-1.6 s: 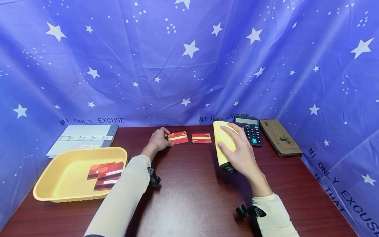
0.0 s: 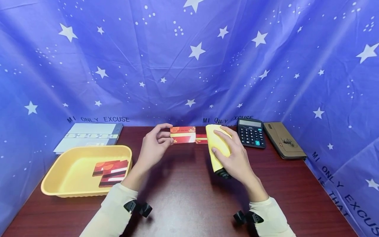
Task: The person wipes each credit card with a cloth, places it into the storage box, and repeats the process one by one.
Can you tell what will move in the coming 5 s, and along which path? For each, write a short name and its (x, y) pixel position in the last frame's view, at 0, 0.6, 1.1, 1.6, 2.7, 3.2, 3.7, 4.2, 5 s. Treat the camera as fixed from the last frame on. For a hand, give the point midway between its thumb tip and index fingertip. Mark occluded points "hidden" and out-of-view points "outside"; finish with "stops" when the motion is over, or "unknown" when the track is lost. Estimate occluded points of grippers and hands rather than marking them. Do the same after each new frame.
red credit card with a gold stripe: (183, 135) (189, 140) (191, 141) (189, 144) (192, 142) (191, 140) (191, 139) (183, 132) (185, 138)
folded yellow cloth: (219, 150) (214, 153) (212, 154) (205, 157) (212, 153) (219, 151) (220, 150) (220, 150) (216, 151)
left hand: (175, 133) (182, 140) (184, 140) (189, 144) (186, 142) (183, 140) (181, 140) (176, 135) (177, 136)
right hand: (216, 141) (211, 144) (208, 146) (202, 150) (209, 145) (216, 142) (217, 141) (216, 141) (214, 143)

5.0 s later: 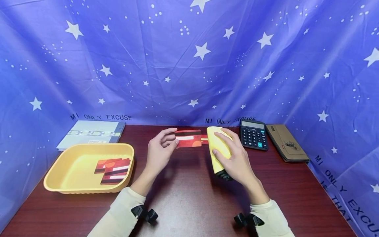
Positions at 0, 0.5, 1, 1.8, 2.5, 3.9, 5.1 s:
red credit card with a gold stripe: (188, 138) (191, 141) (192, 143) (189, 147) (192, 144) (137, 141) (112, 163)
folded yellow cloth: (219, 152) (214, 155) (209, 157) (204, 160) (210, 157) (218, 153) (219, 153)
left hand: (180, 135) (185, 139) (189, 142) (192, 143) (189, 142) (125, 138) (103, 158)
right hand: (217, 143) (210, 146) (206, 149) (199, 154) (207, 149) (215, 145) (216, 144)

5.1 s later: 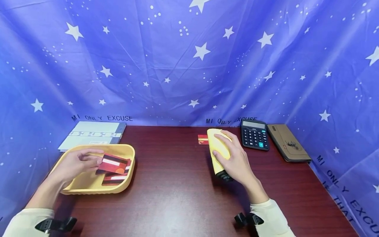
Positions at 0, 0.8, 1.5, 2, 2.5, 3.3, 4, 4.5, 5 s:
red credit card with a gold stripe: (204, 140) (204, 140) (204, 140) (204, 140) (206, 138) (206, 139) (197, 130) (188, 137) (188, 146)
folded yellow cloth: (220, 153) (227, 151) (237, 146) (240, 145) (241, 145) (240, 145) (233, 147) (227, 149) (220, 153)
left hand: (104, 158) (120, 145) (179, 129) (196, 136) (203, 138) (202, 139) (191, 128) (182, 134) (183, 141)
right hand: (217, 145) (225, 141) (236, 136) (239, 134) (239, 134) (239, 135) (231, 138) (225, 140) (218, 144)

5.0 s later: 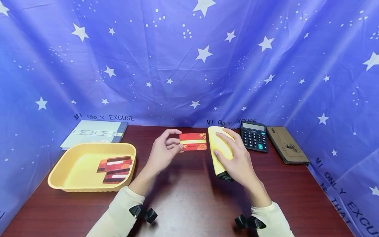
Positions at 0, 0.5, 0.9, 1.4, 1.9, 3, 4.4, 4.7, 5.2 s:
folded yellow cloth: (221, 153) (215, 155) (212, 157) (206, 160) (205, 161) (220, 153) stops
left hand: (185, 141) (185, 141) (189, 143) (192, 145) (192, 145) (183, 139) (184, 139) (184, 139) (181, 136)
right hand: (219, 144) (213, 146) (209, 149) (202, 153) (201, 153) (217, 145) stops

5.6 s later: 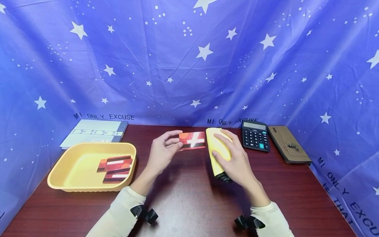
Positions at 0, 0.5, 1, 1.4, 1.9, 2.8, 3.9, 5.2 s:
red credit card with a gold stripe: (192, 141) (194, 142) (192, 144) (191, 144) (191, 144) (191, 142) (115, 152) (117, 164)
folded yellow cloth: (219, 153) (217, 155) (212, 157) (207, 161) (206, 161) (224, 151) stops
left hand: (185, 139) (187, 140) (191, 142) (194, 144) (194, 144) (181, 139) (104, 148) (107, 159)
right hand: (217, 145) (214, 146) (208, 150) (202, 154) (203, 153) (222, 142) (223, 142) (225, 142)

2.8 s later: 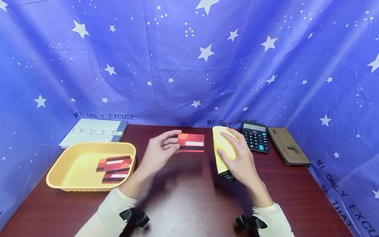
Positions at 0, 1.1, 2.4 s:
red credit card with a gold stripe: (191, 143) (115, 152) (117, 164)
left hand: (182, 140) (103, 148) (107, 159)

